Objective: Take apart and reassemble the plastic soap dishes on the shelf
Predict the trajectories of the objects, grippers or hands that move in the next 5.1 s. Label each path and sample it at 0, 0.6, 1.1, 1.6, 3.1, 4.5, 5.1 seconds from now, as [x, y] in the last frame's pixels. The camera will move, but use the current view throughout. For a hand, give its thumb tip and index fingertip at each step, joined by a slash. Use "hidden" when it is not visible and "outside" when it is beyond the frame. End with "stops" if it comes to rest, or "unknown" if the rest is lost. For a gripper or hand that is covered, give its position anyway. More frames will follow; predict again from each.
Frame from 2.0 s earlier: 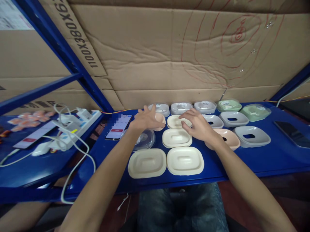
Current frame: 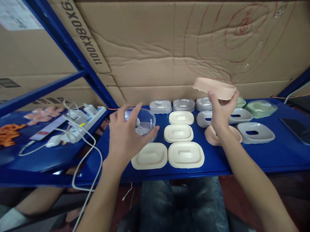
peach soap dish shell: [215, 88] [210, 90] [209, 91] [206, 91] [206, 91] [185, 109] [183, 104]
clear soap dish lid: [140, 121] [146, 130] [147, 126] [146, 126] [149, 131] [145, 130] [145, 130]
left hand: [155, 125]/[142, 104] [155, 137]/[145, 121] [157, 133]/[148, 118] [160, 133]/[147, 116] [153, 141]/[159, 127] [185, 126]/[184, 99] [186, 117]/[181, 97]
right hand: [209, 93]/[226, 88] [202, 97]/[221, 88] [202, 97]/[220, 89] [199, 99]/[216, 87] [198, 99]/[218, 87] [188, 119]/[186, 99] [190, 113]/[187, 100]

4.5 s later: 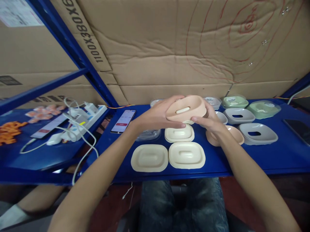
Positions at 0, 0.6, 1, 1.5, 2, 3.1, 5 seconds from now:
peach soap dish shell: [186, 109] [184, 103] [163, 82] [147, 88] [152, 100] [159, 101] [224, 149]
cream soap dish tray: [183, 111] [183, 105] [182, 109] [159, 109] [159, 116] [151, 115] [151, 115]
left hand: [186, 126]/[185, 98] [187, 117]/[182, 96] [166, 98]/[157, 79] [154, 99]/[143, 84] [158, 105]/[149, 99] [163, 110]/[156, 97] [178, 125]/[178, 114]
right hand: [189, 119]/[187, 99] [191, 113]/[188, 99] [183, 114]/[188, 100] [156, 115]/[162, 102] [161, 118]/[160, 111] [170, 115]/[167, 115] [253, 117]/[255, 106]

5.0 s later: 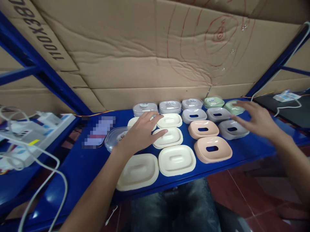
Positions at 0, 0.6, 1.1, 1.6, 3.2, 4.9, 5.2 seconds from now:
green soap dish shell: [234, 108] [235, 108] [239, 103] [178, 108] [82, 87] [191, 100] [202, 113]
clear soap dish lid: [234, 104] [236, 104] [240, 99] [183, 101] [124, 138] [115, 138] [115, 138]
left hand: [166, 130]/[165, 118] [165, 129]/[165, 120] [164, 127]/[164, 117] [180, 140]/[167, 97] [72, 78]/[85, 93] [165, 119]/[151, 103] [164, 120]/[147, 101]
right hand: [232, 115]/[232, 106] [230, 105]/[240, 103] [234, 101]/[246, 99] [183, 110]/[183, 98] [122, 152]/[124, 125] [212, 86]/[188, 95] [207, 118]/[203, 100]

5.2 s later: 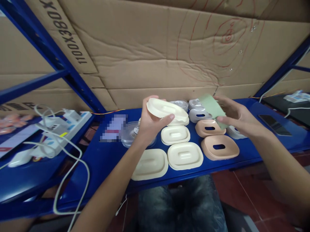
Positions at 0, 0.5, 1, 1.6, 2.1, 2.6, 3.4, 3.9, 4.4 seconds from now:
green soap dish shell: [213, 110] [223, 116] [271, 145] [251, 141] [254, 140] stops
cream soap dish tray: [167, 111] [165, 108] [166, 108] [168, 110] [173, 114] [184, 124] [179, 142] stops
left hand: [176, 117]/[159, 100] [174, 115]/[155, 95] [174, 114]/[156, 96] [175, 115]/[158, 97] [180, 123]/[162, 103] [191, 142]/[178, 113] [163, 103]/[167, 101] [160, 101]/[167, 104] [162, 103]/[168, 106]
right hand: [215, 116]/[211, 100] [220, 126]/[216, 106] [277, 155]/[259, 131] [255, 152]/[241, 139] [243, 142]/[236, 125] [189, 140]/[180, 114] [184, 154]/[174, 139] [186, 129]/[181, 117] [182, 113]/[175, 102]

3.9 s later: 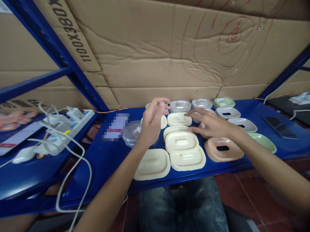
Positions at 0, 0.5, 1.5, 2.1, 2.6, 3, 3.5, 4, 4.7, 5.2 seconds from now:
grey soap dish shell: [180, 107] [178, 107] [180, 99] [174, 108] [131, 88] [114, 83] [127, 85] [129, 85] [232, 98] [254, 111]
clear soap dish lid: [180, 104] [178, 104] [182, 93] [179, 98] [178, 100] [144, 128] [145, 132] [137, 128] stops
left hand: [165, 100]/[170, 103] [165, 102]/[171, 106] [176, 112]/[161, 94] [177, 111]/[167, 99] [127, 85]/[119, 89] [106, 83]/[99, 83] [123, 85]/[115, 85] [126, 84]/[116, 85] [189, 125]/[181, 100] [182, 114]/[182, 110]
right hand: [189, 129]/[183, 116] [184, 113]/[177, 102] [185, 105]/[183, 89] [192, 101]/[182, 98] [185, 106]/[179, 99] [145, 142]/[140, 124] [140, 143]/[136, 125] [152, 140]/[151, 122] [213, 118]/[209, 96] [252, 117]/[247, 106]

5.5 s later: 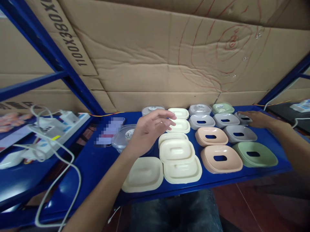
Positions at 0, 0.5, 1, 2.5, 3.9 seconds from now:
grey soap dish shell: [152, 112] [152, 112] [152, 112] [150, 112] [70, 92]
clear soap dish lid: [152, 109] [152, 109] [152, 109] [151, 107] [108, 137]
left hand: [171, 120]/[176, 118] [147, 101]/[150, 108] [137, 98]/[139, 106] [134, 98]/[136, 105] [55, 88]/[59, 84]
right hand: [250, 121]/[238, 114] [203, 110]/[198, 107] [174, 121]/[172, 118] [157, 113]/[158, 103] [143, 138]/[138, 116]

